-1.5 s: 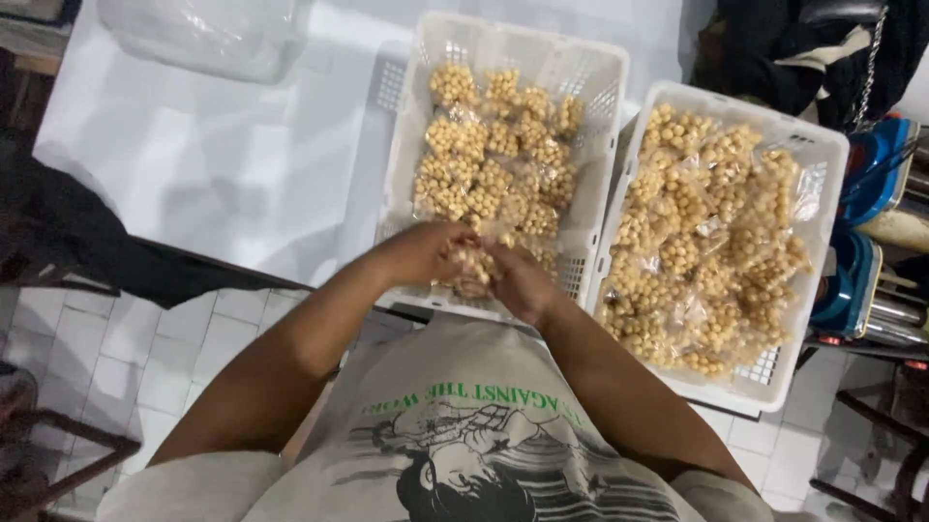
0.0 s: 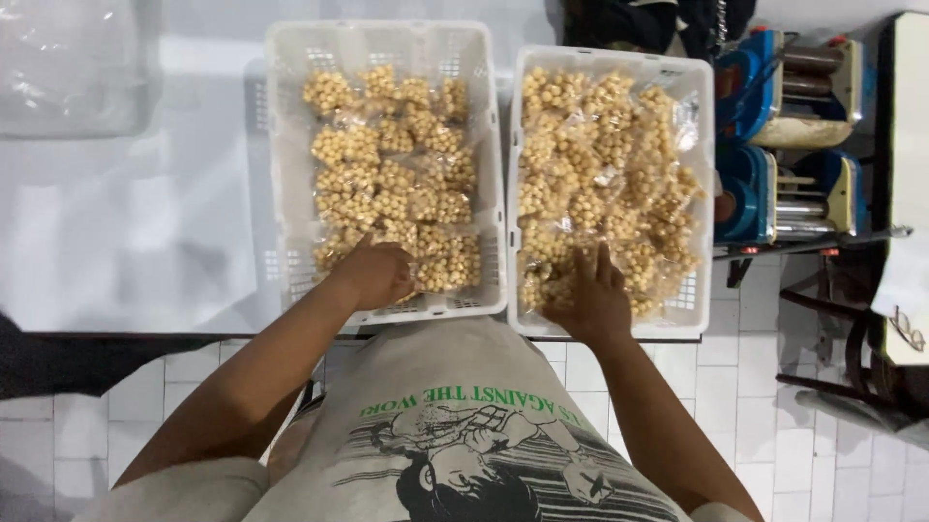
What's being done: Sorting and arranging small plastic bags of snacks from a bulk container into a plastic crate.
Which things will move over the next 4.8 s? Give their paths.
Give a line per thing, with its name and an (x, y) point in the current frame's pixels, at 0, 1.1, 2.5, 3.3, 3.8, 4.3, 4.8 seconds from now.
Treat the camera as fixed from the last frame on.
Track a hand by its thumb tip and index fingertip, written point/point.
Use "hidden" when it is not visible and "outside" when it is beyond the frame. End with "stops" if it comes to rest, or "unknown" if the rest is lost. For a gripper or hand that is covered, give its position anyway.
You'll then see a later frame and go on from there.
small clear bag of round snacks: (405, 276) (375, 285) (375, 285) (375, 285) (375, 285) (375, 285) hidden
small clear bag of round snacks: hidden (575, 259) (494, 252) (452, 254) (430, 255) (334, 203) (331, 191)
small clear bag of round snacks: hidden (618, 260) (537, 235) (551, 250) (492, 280) (491, 261) (473, 250)
left hand: (414, 286)/(405, 281) (475, 268)/(478, 247) (512, 289)/(503, 241) (452, 256)/(462, 231) (410, 260)/(422, 244) (324, 204)/(337, 209) (465, 265)/(476, 236)
right hand: (540, 315)/(578, 250) (602, 279)/(606, 246) (509, 239)/(524, 213) (527, 259)/(543, 235) (478, 298)/(472, 249) (509, 288)/(491, 245) (480, 267)/(484, 218)

